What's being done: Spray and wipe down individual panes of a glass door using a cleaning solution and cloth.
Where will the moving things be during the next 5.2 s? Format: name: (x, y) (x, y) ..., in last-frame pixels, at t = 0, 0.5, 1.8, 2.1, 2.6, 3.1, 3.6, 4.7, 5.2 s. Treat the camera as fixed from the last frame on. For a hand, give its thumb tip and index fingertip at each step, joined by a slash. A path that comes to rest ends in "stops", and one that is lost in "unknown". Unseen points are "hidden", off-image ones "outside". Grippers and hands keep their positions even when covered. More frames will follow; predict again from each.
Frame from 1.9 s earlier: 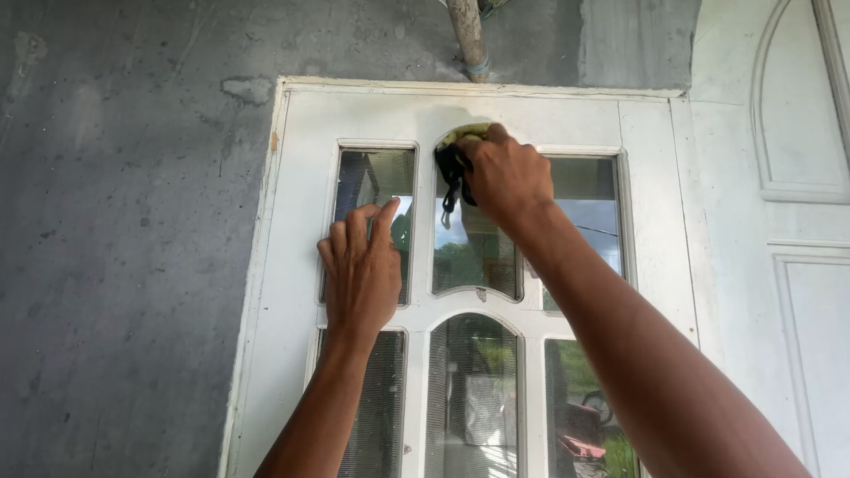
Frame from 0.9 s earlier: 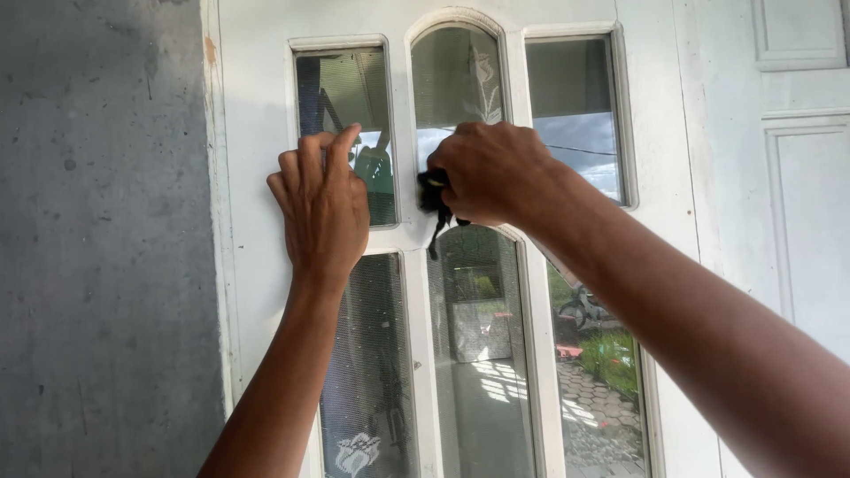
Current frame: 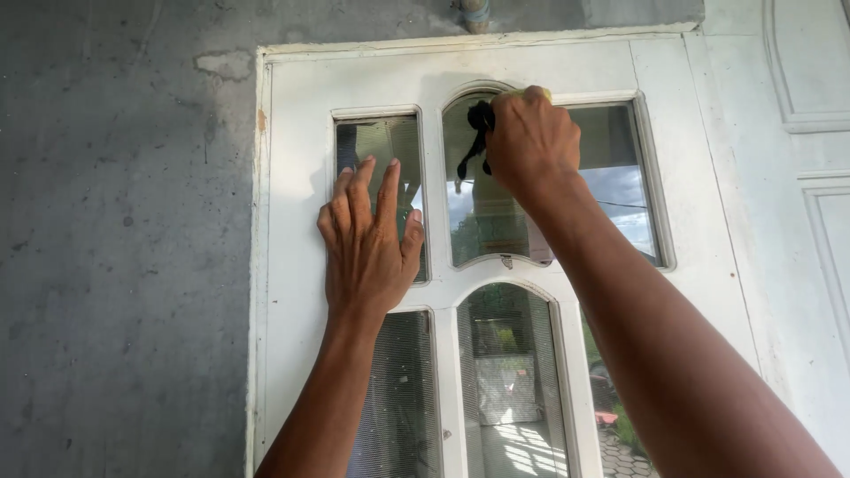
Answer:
yellow and black cleaning cloth: (487, 122) (484, 215) (461, 139) (483, 125) (512, 237) (471, 153) (531, 262) (512, 265) (516, 151)
translucent spray bottle: (537, 234) (586, 277) (534, 233) (548, 231) (616, 340) (546, 238) (661, 323) (633, 335) (612, 262)
left hand: (414, 217)/(391, 165) (410, 215)/(381, 171) (407, 234)/(384, 185) (399, 238)/(384, 191) (409, 241)/(392, 194) (407, 237)/(390, 190) (410, 241)/(394, 192) (483, 280)/(492, 221) (483, 157)/(493, 141)
right hand: (496, 135)/(505, 123) (488, 225)/(474, 205) (466, 148)/(467, 131) (511, 132)/(524, 132) (504, 231)/(520, 241) (474, 162)/(479, 155) (523, 268)/(540, 276) (505, 285)/(489, 259) (545, 164)/(519, 144)

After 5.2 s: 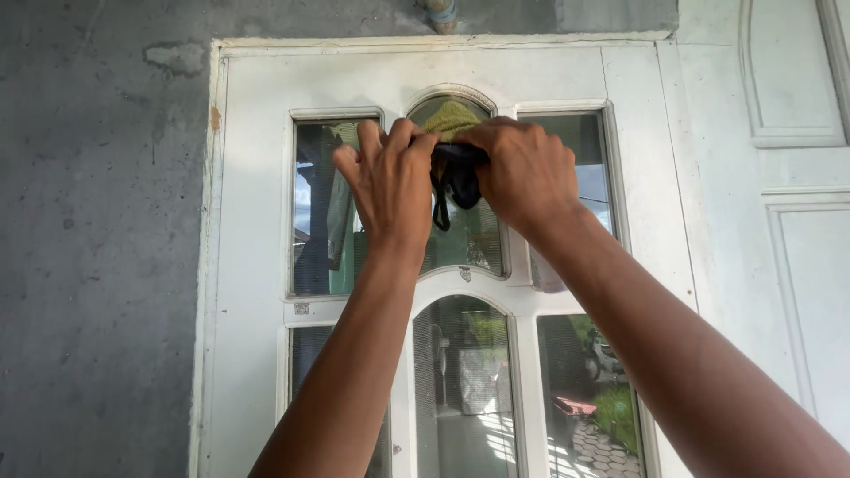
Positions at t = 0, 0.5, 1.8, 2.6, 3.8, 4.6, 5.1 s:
yellow and black cleaning cloth: (454, 149) (459, 193) (425, 117) (463, 269) (467, 261) (442, 121) (437, 247)
translucent spray bottle: (545, 263) (560, 292) (491, 201) (605, 380) (593, 361) (526, 254) (561, 314)
left hand: (422, 153)/(432, 137) (424, 195)/(437, 181) (401, 157)/(409, 155) (424, 270)/(440, 258) (415, 259)/(426, 262) (403, 122)/(413, 108) (386, 258)/(398, 259)
right hand: (482, 162)/(457, 142) (487, 193)/(474, 177) (451, 114)/(427, 93) (498, 282)/(486, 264) (492, 266)/(476, 249) (471, 132)/(457, 108) (458, 230)/(442, 216)

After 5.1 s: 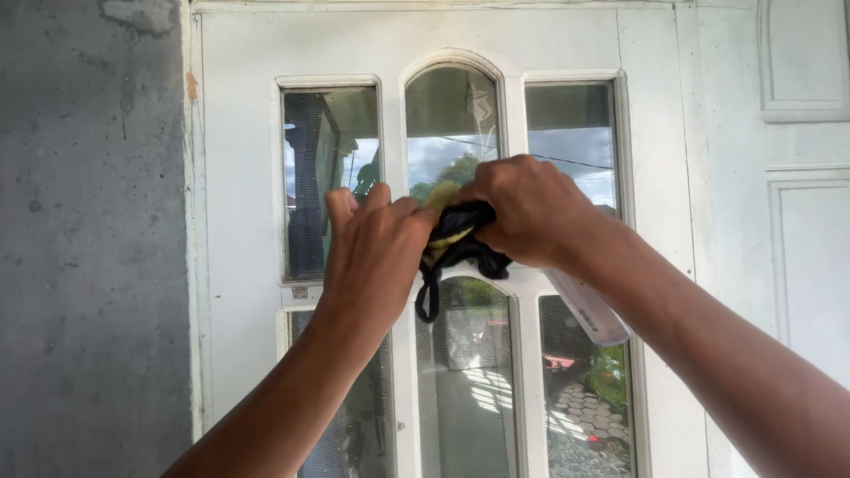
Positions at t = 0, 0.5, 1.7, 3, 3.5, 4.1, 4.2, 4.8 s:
yellow and black cleaning cloth: (456, 231) (463, 128) (520, 260) outside outside outside outside (434, 248)
translucent spray bottle: (582, 300) (560, 241) (618, 411) outside outside outside outside (607, 461)
left hand: (403, 242)/(416, 243) (419, 130)/(428, 127) (479, 246)/(500, 241) outside outside outside outside/(464, 407) (404, 273)/(413, 235)
right hand: (477, 213)/(460, 198) (492, 151)/(478, 126) (528, 277)/(546, 262) outside outside outside outside/(533, 444) (484, 268)/(470, 237)

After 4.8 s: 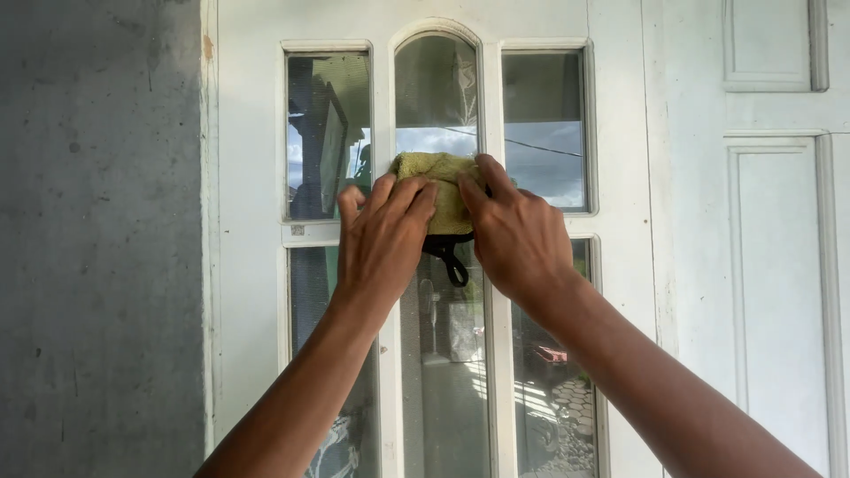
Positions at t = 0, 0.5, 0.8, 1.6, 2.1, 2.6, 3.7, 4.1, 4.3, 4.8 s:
yellow and black cleaning cloth: (442, 197) (442, 118) (435, 80) (461, 200) (490, 191) (462, 73) (499, 209) (615, 476) outside outside
translucent spray bottle: (563, 345) (542, 273) (518, 197) (572, 292) (603, 314) (541, 183) (589, 351) outside outside outside
left hand: (420, 214)/(427, 186) (441, 164)/(420, 115) (417, 105)/(420, 93) (450, 212)/(459, 202) (470, 214)/(486, 191) (448, 94)/(448, 86) (478, 226)/(483, 199) (594, 432)/(539, 387) (611, 459)/(579, 453) (551, 434)/(545, 426)
right hand: (479, 212)/(469, 189) (463, 159)/(464, 108) (458, 110)/(455, 63) (470, 209)/(478, 207) (502, 214)/(507, 195) (491, 96)/(485, 60) (540, 234)/(530, 209) outside/(665, 448) outside outside/(597, 407)

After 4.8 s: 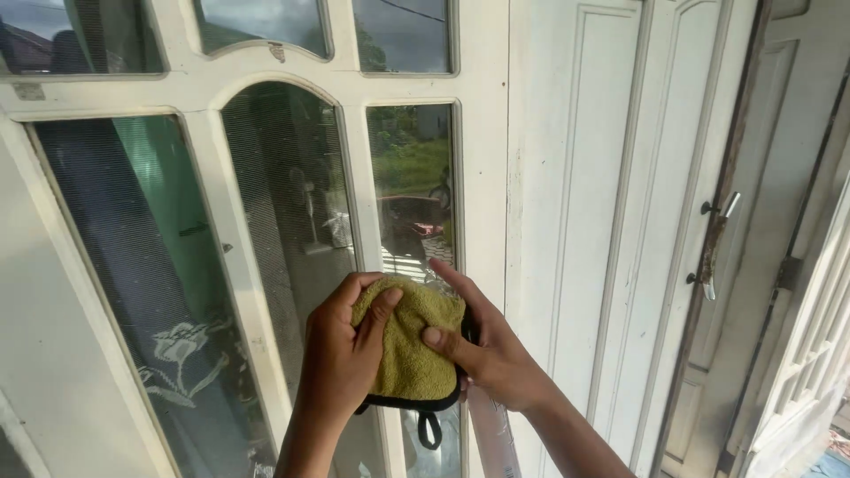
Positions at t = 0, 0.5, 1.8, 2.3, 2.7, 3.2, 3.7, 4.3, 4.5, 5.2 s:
yellow and black cleaning cloth: (409, 343) (280, 48) outside (318, 51) (331, 54) outside outside (324, 47) (289, 15) outside
translucent spray bottle: (491, 432) (388, 192) (359, 15) (444, 147) (444, 183) (413, 74) (406, 68) (451, 159) (413, 141) (424, 72)
left hand: (393, 292)/(390, 286) (257, 36)/(220, 3) outside (300, 54)/(291, 54) (318, 65)/(321, 57) outside outside (289, 49)/(298, 33) (253, 23)/(259, 8) outside
right hand: (440, 317)/(436, 261) (301, 37)/(307, 30) outside (343, 55)/(349, 56) (346, 77)/(365, 70) outside outside (354, 57)/(343, 40) (316, 27)/outside outside

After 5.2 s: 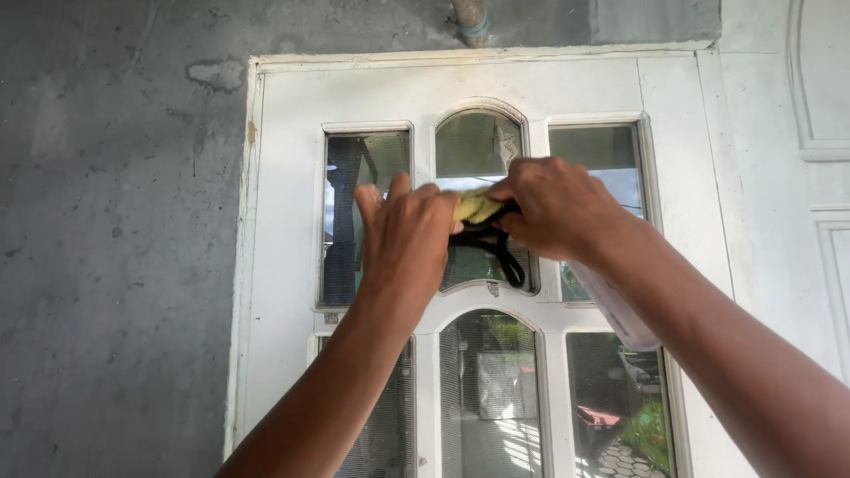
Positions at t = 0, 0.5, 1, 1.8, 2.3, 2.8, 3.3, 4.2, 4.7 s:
yellow and black cleaning cloth: (478, 218) (516, 256) (487, 145) (475, 129) (478, 272) (501, 177) (474, 215) outside outside
translucent spray bottle: (614, 303) (657, 362) (585, 254) (559, 240) (626, 348) (602, 290) (601, 309) outside outside
left hand: (451, 222)/(454, 210) (490, 252)/(501, 238) (459, 152)/(466, 152) (449, 144)/(452, 138) (443, 291)/(451, 285) (471, 179)/(484, 164) (452, 224)/(450, 212) outside outside
right hand: (509, 224)/(494, 204) (537, 264)/(542, 266) (510, 155)/(509, 137) (506, 139)/(501, 119) (504, 268)/(483, 262) (526, 189)/(524, 184) (505, 220)/(489, 195) outside outside

